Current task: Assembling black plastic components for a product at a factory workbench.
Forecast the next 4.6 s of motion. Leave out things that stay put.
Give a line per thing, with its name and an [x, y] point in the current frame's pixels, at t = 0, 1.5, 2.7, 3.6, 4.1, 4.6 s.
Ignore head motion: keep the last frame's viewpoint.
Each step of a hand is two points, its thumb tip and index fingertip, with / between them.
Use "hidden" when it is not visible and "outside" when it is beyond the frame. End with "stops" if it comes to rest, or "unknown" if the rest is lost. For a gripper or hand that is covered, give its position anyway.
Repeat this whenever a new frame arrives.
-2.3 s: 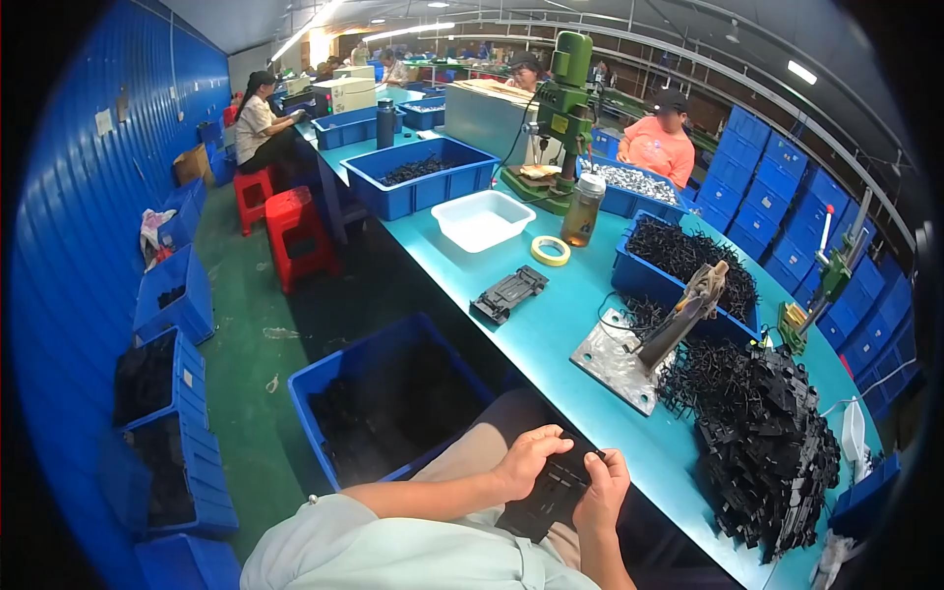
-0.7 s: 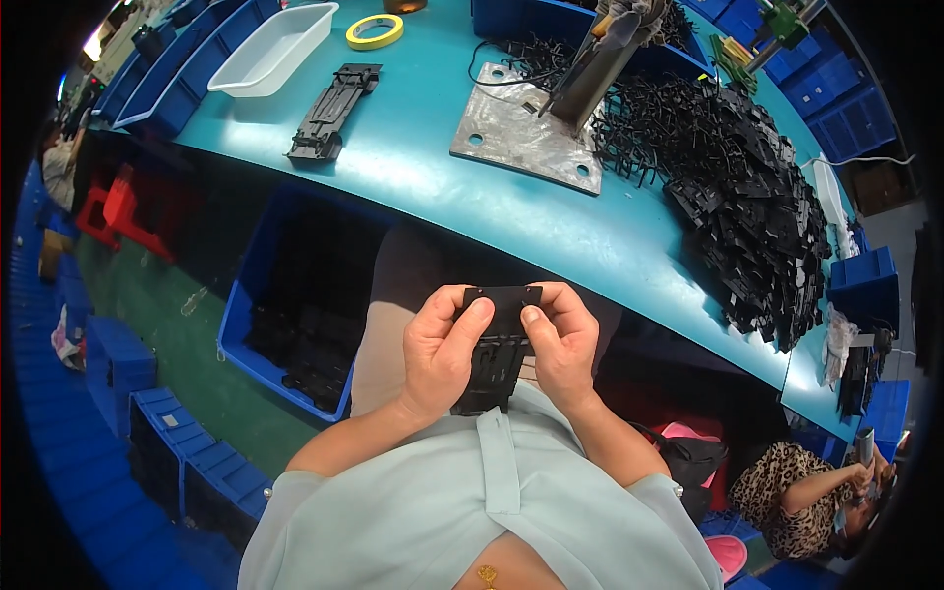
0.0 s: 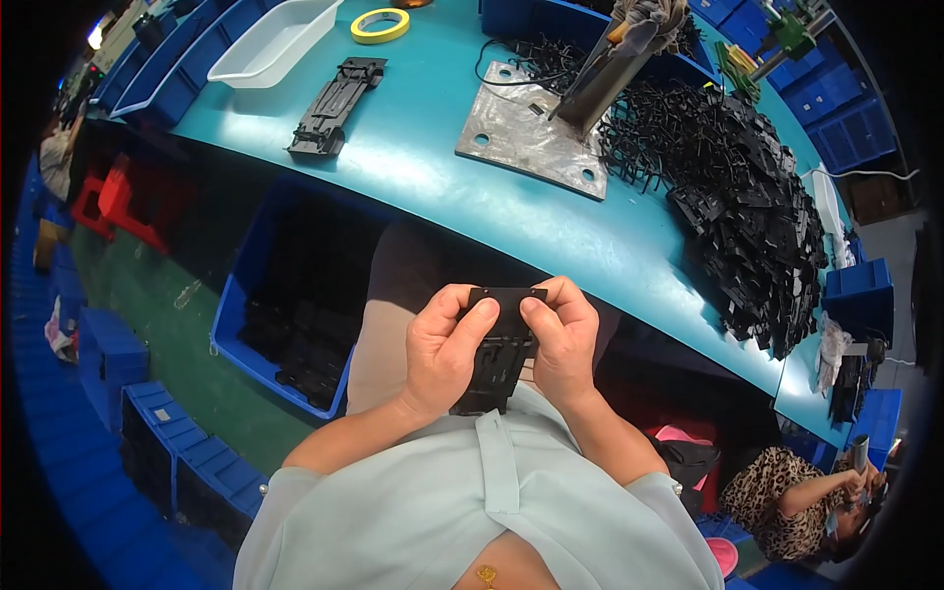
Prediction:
black plastic toy car chassis: [497, 348] [495, 346] [486, 295] [514, 277] [539, 299] [525, 261]
left hand: [484, 309]/[491, 309] [481, 307]/[486, 308] [470, 268]/[476, 255] [480, 235]/[492, 221] [507, 227]/[521, 224] [506, 180]/[515, 183]
right hand: [525, 303]/[530, 306] [524, 316]/[529, 301] [464, 330]/[514, 246] [530, 275]/[523, 241] [572, 261]/[567, 231] [571, 212]/[568, 197]

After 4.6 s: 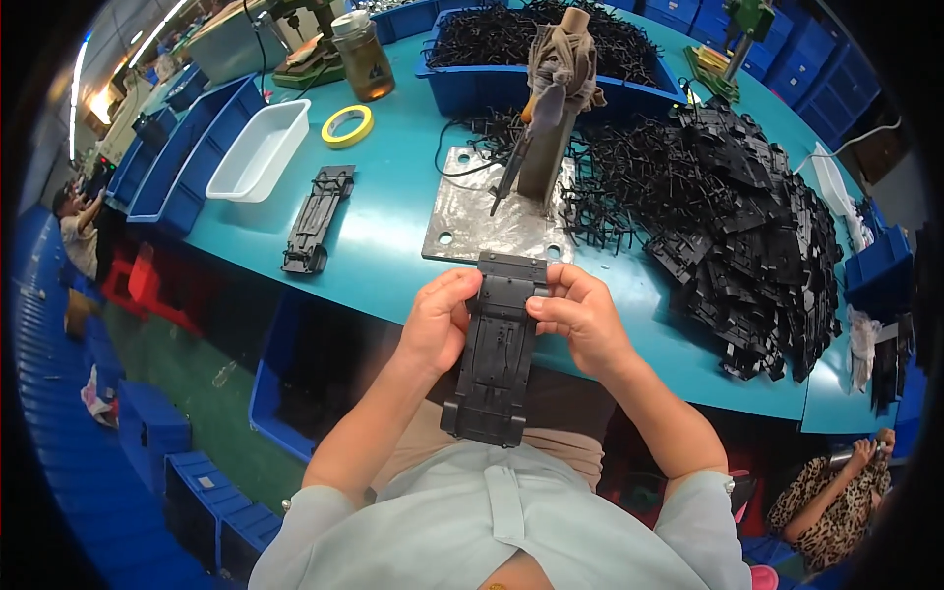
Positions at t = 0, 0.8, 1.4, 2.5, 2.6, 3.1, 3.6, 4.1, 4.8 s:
black plastic toy car chassis: [496, 351] [488, 303] [487, 305] [482, 309] [482, 309] [482, 312] [483, 306] [480, 308] [488, 305]
left hand: [470, 274]/[480, 274] [471, 224]/[479, 228] [467, 221]/[484, 230] [460, 219]/[485, 235] [460, 218]/[485, 235] [460, 217]/[489, 232] stops
right hand: [531, 299]/[530, 281] [532, 259]/[530, 239] stops

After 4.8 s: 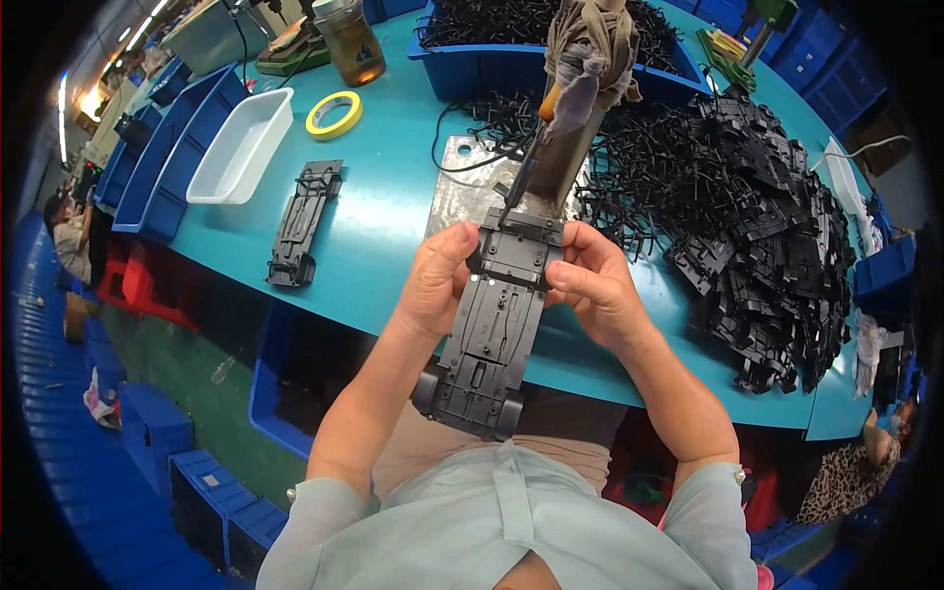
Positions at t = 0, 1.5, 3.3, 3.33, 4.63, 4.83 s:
left hand: [466, 223]/[502, 236] [440, 236]/[466, 235] [456, 241]/[477, 244] [458, 239]/[478, 244] [436, 232]/[471, 233] [434, 233]/[470, 234]
right hand: [550, 265]/[549, 248] [516, 258]/[507, 237] [537, 264]/[536, 247] [538, 264]/[538, 247] [519, 257]/[514, 238] [519, 253]/[517, 235]

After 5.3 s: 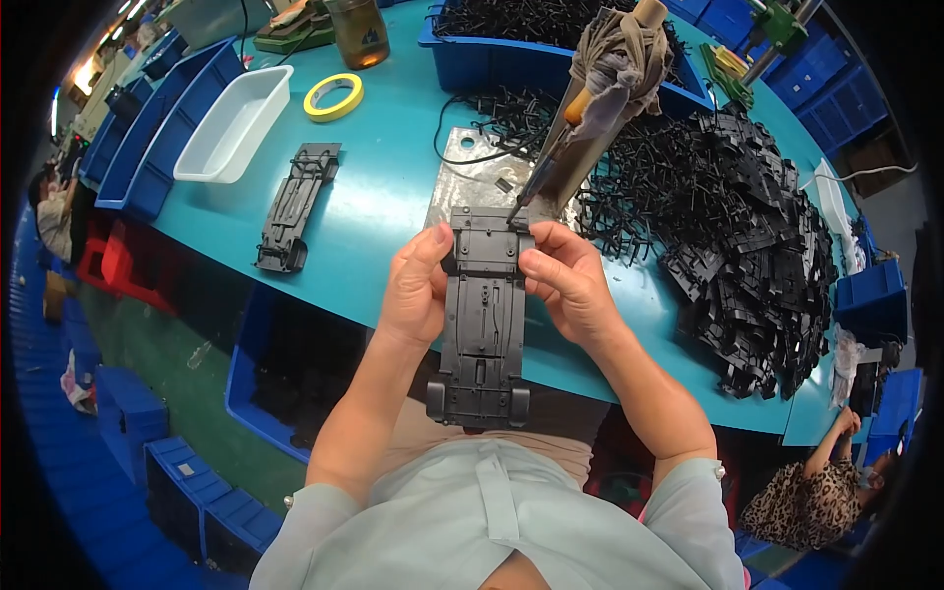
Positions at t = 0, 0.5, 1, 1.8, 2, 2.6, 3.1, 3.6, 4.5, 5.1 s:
black plastic toy car chassis: [484, 317] [466, 374] [475, 432] [474, 461] [480, 460] [525, 466] [478, 427] [331, 311] [287, 173] [284, 187]
left hand: [441, 226]/[469, 234] [429, 306]/[437, 315] [447, 368]/[437, 397] [412, 407]/[451, 408] [419, 428]/[462, 425] [491, 497]/[492, 491] [443, 455]/[447, 456] [305, 327]/[312, 331] [247, 170]/[247, 174] [392, 323]/[396, 322]
right hand: [527, 253]/[519, 236] [491, 320]/[482, 304] [498, 363]/[494, 377] [501, 402]/[497, 417] [525, 404]/[506, 415] [541, 421]/[502, 406] [504, 399]/[476, 393] [501, 383]/[480, 382] [655, 359]/[644, 354] [737, 216]/[741, 199]

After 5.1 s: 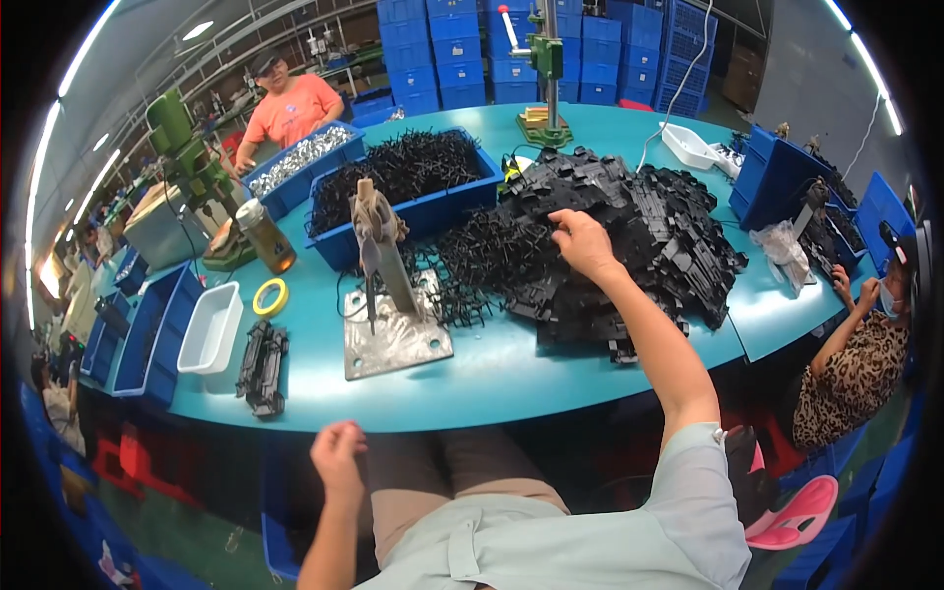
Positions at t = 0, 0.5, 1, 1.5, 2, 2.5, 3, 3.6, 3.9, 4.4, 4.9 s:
black plastic toy car chassis: hidden hidden hidden [550, 204] [410, 413] [410, 425] [408, 424] [386, 423] [376, 445] [387, 451] [398, 459]
small black plastic frame piece: hidden hidden hidden hidden hidden hidden [466, 377] [455, 380] [447, 382] [404, 392] [412, 393]
left hand: [347, 425]/[350, 425] [379, 431]/[382, 427] [391, 435]/[394, 429] [410, 430]/[415, 424] [373, 426]/[406, 424] [386, 438]/[407, 434] [391, 448]/[399, 442] [377, 461]/[385, 449] [377, 471]/[396, 457] [371, 479]/[419, 472] [376, 478]/[413, 468]
right hand: [558, 234]/[556, 220] [566, 206]/[559, 193] [560, 211]/[559, 202] [599, 204]/[587, 192] [449, 431]/[422, 434] [452, 438]/[422, 438] [465, 377]/[449, 357] [470, 375]/[461, 358] [461, 379]/[450, 368] [422, 401]/[413, 391] [425, 407]/[422, 406]

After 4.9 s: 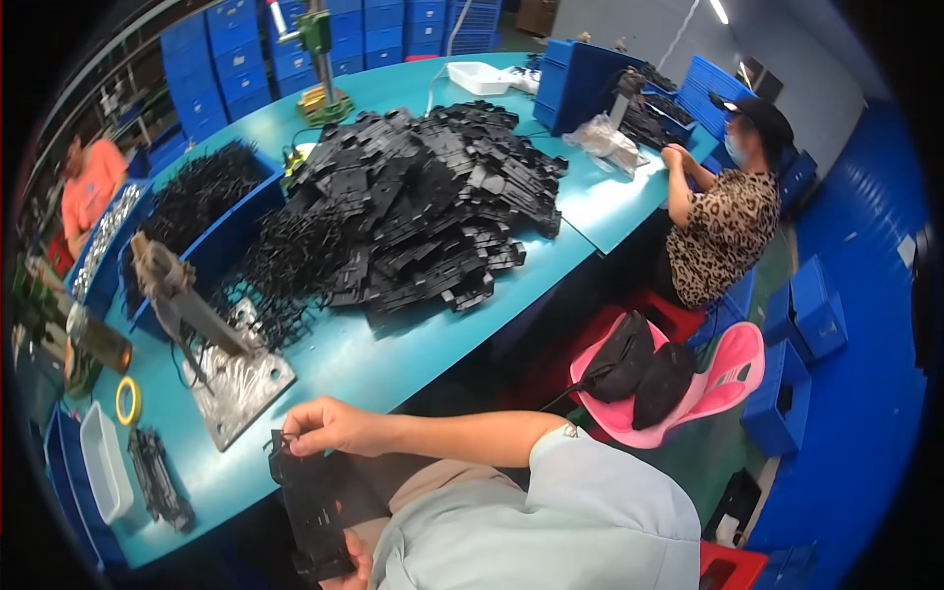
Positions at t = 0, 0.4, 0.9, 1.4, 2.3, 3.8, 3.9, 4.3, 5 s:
black plastic toy car chassis: [313, 509] [304, 491] [284, 494] [249, 514] [257, 505] [267, 519] stops
small black plastic frame piece: [277, 442] [316, 405] [313, 420] [308, 448] [309, 491] [305, 531] [305, 531] [312, 532] [319, 539]
left hand: [307, 538]/[331, 510] [318, 519]/[328, 505] [313, 504]/[299, 484] [259, 531]/[261, 517] [286, 532]/[295, 524] [292, 546]/[300, 534] [293, 546]/[303, 538] [297, 545]/[296, 535] [300, 548]/[296, 539]
right hand: [296, 450]/[294, 450] [331, 418]/[317, 415] [328, 434]/[318, 436] [319, 460]/[310, 459] [329, 488]/[311, 485] [324, 519]/[307, 519] [324, 519]/[308, 520] [328, 525]/[311, 527] [320, 526]/[327, 526]

